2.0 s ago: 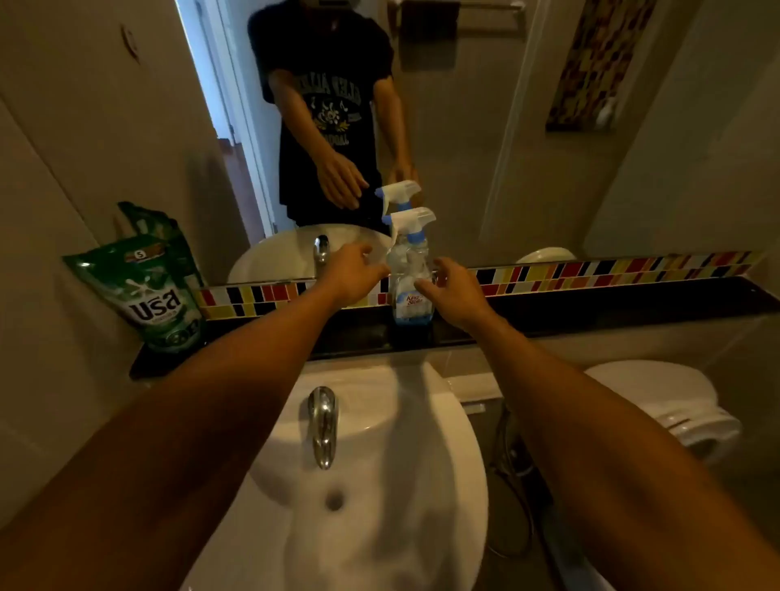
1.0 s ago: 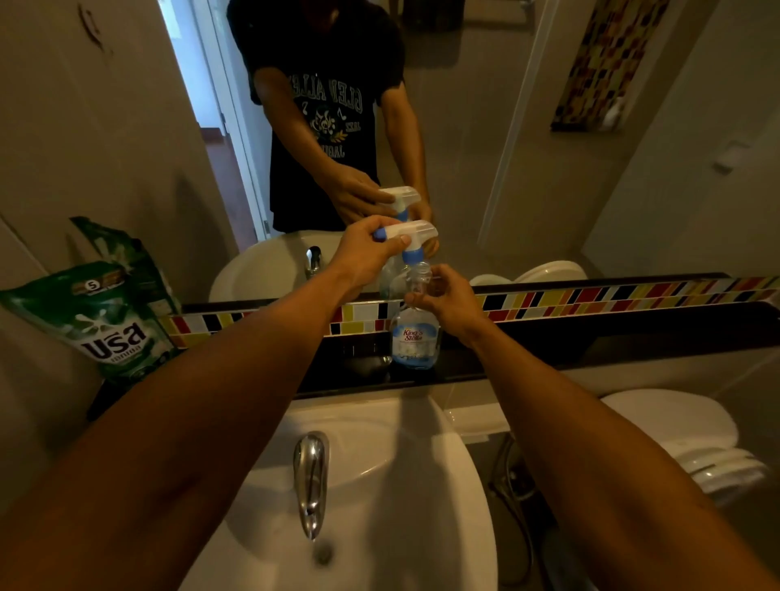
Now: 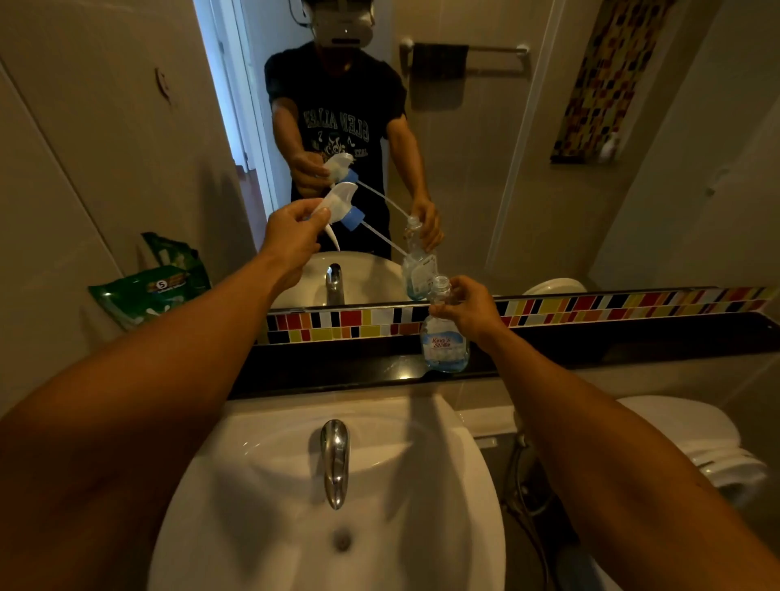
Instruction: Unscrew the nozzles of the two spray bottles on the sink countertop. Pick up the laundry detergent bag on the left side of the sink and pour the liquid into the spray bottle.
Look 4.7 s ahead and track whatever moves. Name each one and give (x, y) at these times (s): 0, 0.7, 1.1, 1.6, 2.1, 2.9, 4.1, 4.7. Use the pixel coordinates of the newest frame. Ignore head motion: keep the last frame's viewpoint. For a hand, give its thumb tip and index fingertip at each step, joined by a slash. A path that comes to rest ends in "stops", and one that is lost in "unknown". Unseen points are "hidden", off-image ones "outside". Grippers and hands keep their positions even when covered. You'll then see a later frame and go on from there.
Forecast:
clear spray bottle with blue label: (445, 334) (445, 331) (417, 327) (382, 328) (381, 329) (386, 323) stops
white and blue spray nozzle with tube: (340, 203) (293, 244) (298, 302) (319, 342) (319, 348) stops
green laundry detergent pouch: (146, 299) (146, 299) (146, 299) (146, 299) (146, 299) (146, 299) (165, 320) (214, 316)
left hand: (325, 211)/(326, 204) (284, 258)/(290, 256) (293, 310)/(300, 309) (318, 355)/(315, 352) (313, 363)/(311, 360) (268, 351)/(257, 347) (118, 328)/(119, 322) (177, 299)/(180, 301)
right hand: (431, 311)/(440, 291) (436, 306)/(445, 288) (415, 305)/(422, 287) (378, 307)/(381, 287) (378, 312)/(381, 289) (348, 318)/(358, 301) (203, 314)/(192, 313) (253, 317)/(245, 318)

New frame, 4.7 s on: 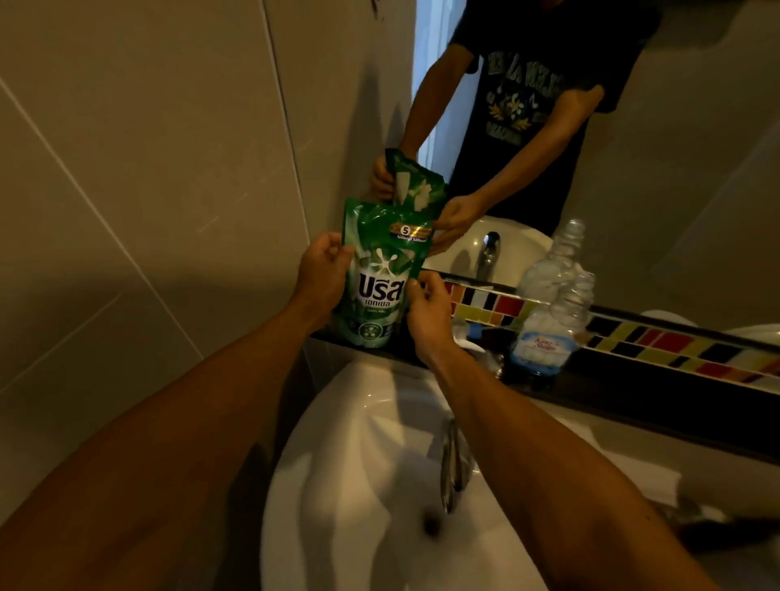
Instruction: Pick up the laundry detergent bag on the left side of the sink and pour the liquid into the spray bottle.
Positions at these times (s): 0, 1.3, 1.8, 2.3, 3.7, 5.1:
green laundry detergent pouch: (381, 274) (526, 303) (529, 304) (525, 302) (517, 295) (515, 288)
left hand: (350, 245)/(354, 249) (504, 246)/(507, 237) (517, 247)/(517, 217) (521, 241)/(524, 215) (530, 231)/(531, 207) (532, 221)/(534, 198)
right hand: (413, 282)/(406, 281) (546, 333)/(562, 304) (545, 340)/(577, 305) (531, 339)/(563, 311) (520, 331)/(535, 308) (512, 324)/(531, 301)

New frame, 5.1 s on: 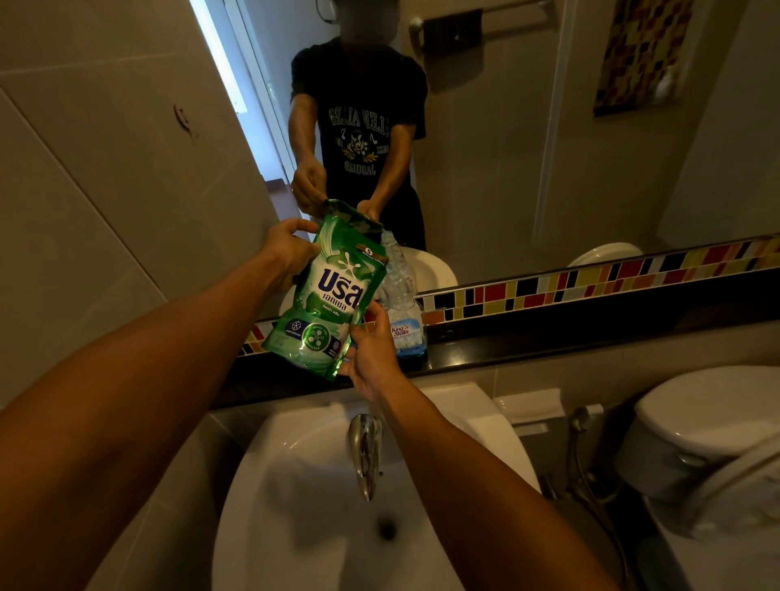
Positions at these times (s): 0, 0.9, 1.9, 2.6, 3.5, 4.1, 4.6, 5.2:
green laundry detergent pouch: (330, 296) (329, 294) (326, 294) (324, 292) (326, 291) (336, 303) (355, 323) (355, 347)
left hand: (318, 246)/(318, 230) (318, 247)/(317, 228) (319, 246)/(319, 227) (319, 241)/(319, 222) (321, 239)/(321, 222) (320, 257)/(316, 241) (323, 299)/(328, 286) (321, 328)/(321, 320)
right hand: (343, 323)/(354, 301) (340, 324)/(353, 302) (337, 325)/(350, 299) (335, 322)/(349, 297) (336, 322)/(350, 297) (352, 329)/(360, 307) (384, 341)/(381, 314) (397, 351)/(391, 352)

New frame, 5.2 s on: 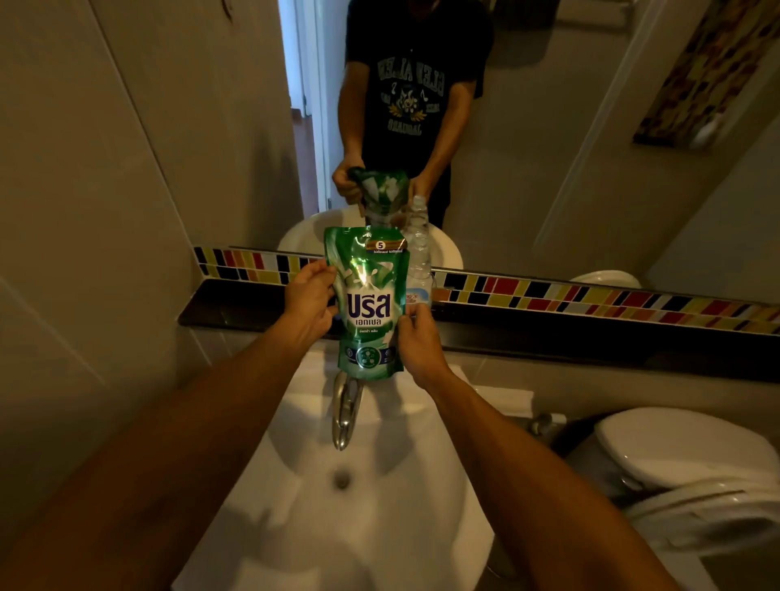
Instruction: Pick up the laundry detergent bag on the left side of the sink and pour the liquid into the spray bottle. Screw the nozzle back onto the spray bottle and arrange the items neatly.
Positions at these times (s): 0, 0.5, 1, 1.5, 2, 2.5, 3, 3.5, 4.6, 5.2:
clear spray bottle with blue label: (418, 280) (418, 280) (418, 280) (418, 280) (418, 280) (418, 280) (418, 280) (411, 286) (435, 301) (436, 303)
white and blue spray nozzle with tube: hidden hidden (347, 303) (347, 303) (347, 303) (347, 303) (347, 303) (347, 304) (347, 329) (348, 285)
green laundry detergent pouch: (368, 302) (295, 263) (215, 248) (206, 240) (204, 248) stops
left hand: (336, 274)/(338, 266) (257, 240)/(258, 233) (183, 236)/(180, 226) (180, 243)/(171, 224) (176, 259)/(163, 243) (259, 294)/(246, 284) (338, 305)/(334, 283) (344, 313)/(357, 293) (340, 338)/(355, 325) (352, 297)/(349, 281)
right hand: (405, 317)/(399, 316) (348, 277)/(340, 277) (280, 266)/(269, 262) (260, 261)/(253, 258) (255, 266)/(252, 250) (314, 292)/(330, 273) (405, 296)/(430, 280) (404, 268)/(419, 247) (428, 279)/(443, 265) (428, 278)/(445, 260)

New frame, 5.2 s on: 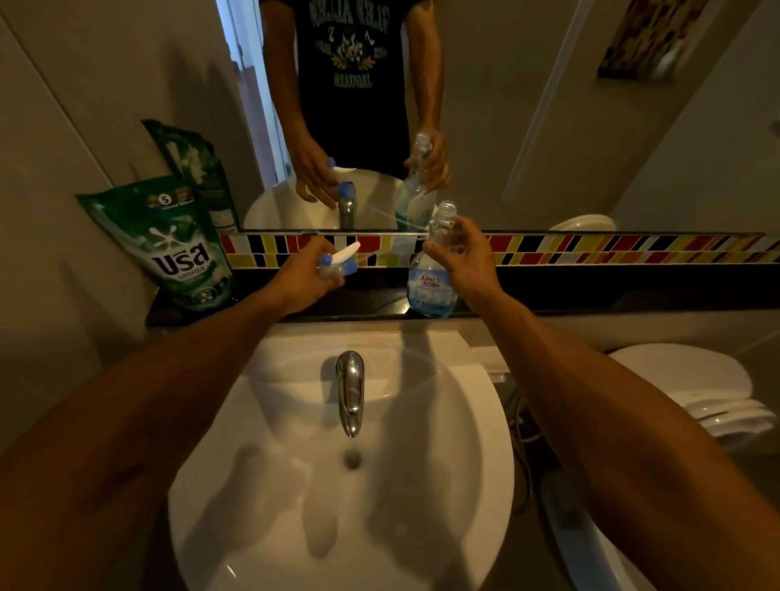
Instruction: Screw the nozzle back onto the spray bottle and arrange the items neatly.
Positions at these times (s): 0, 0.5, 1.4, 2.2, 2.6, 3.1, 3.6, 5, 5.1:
clear spray bottle with blue label: (433, 271) (462, 292) (462, 290) (428, 281) (415, 280) (409, 284) (405, 282) (392, 287) (393, 286)
white and blue spray nozzle with tube: (338, 262) (297, 150) (289, 49) (368, 108) (389, 155) (384, 173) (368, 178) (372, 167) (374, 167)
left hand: (345, 276)/(339, 258) (303, 167)/(307, 158) (295, 60)/(289, 46) (368, 127)/(375, 84) (388, 169)/(393, 126) (375, 182)/(389, 151) (382, 176)/(371, 147) (385, 192)/(366, 149) (380, 190)/(367, 146)
right hand: (427, 246)/(441, 224) (449, 252)/(457, 236) (439, 254)/(448, 231) (400, 245)/(405, 221) (387, 238)/(392, 215) (381, 241)/(389, 218) (369, 236)/(380, 213) (368, 234)/(372, 215) (369, 233)/(373, 214)

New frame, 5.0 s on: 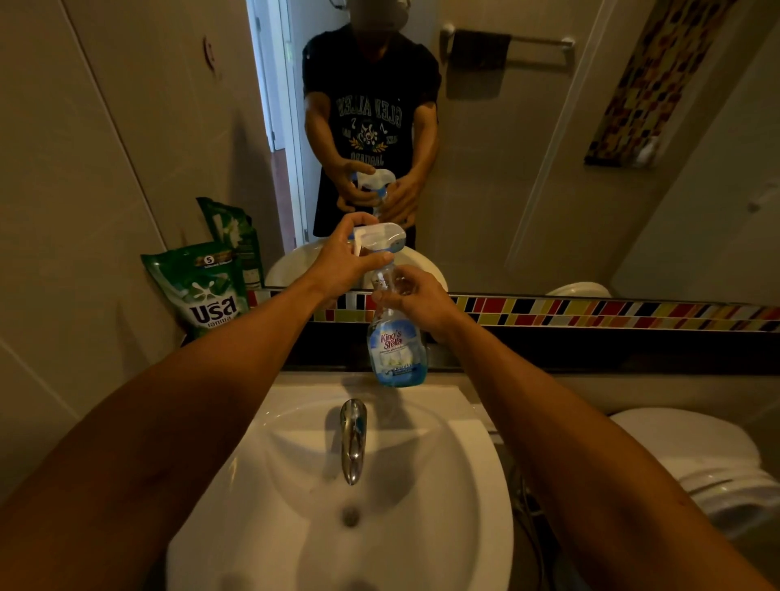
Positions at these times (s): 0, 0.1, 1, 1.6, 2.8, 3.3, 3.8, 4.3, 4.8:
clear spray bottle with blue label: (395, 339) (395, 338) (402, 338) (402, 337) (398, 343) (395, 343) (396, 348) (412, 323) (440, 318)
white and blue spray nozzle with tube: (380, 239) (382, 238) (386, 237) (385, 235) (379, 237) (378, 237) (384, 244) (410, 249) (446, 261)
left hand: (390, 258)/(376, 224) (387, 257)/(377, 222) (388, 258)/(381, 221) (395, 250)/(380, 218) (388, 254)/(379, 221) (392, 255)/(384, 221) (397, 261)/(389, 228) (379, 277)/(384, 259) (427, 319)/(436, 314)
right hand: (375, 292)/(379, 277) (376, 291)/(380, 276) (382, 293)/(385, 276) (380, 292)/(384, 276) (377, 295)/(378, 280) (377, 297)/(376, 282) (384, 303)/(381, 289) (402, 292)/(404, 275) (436, 297)/(436, 278)

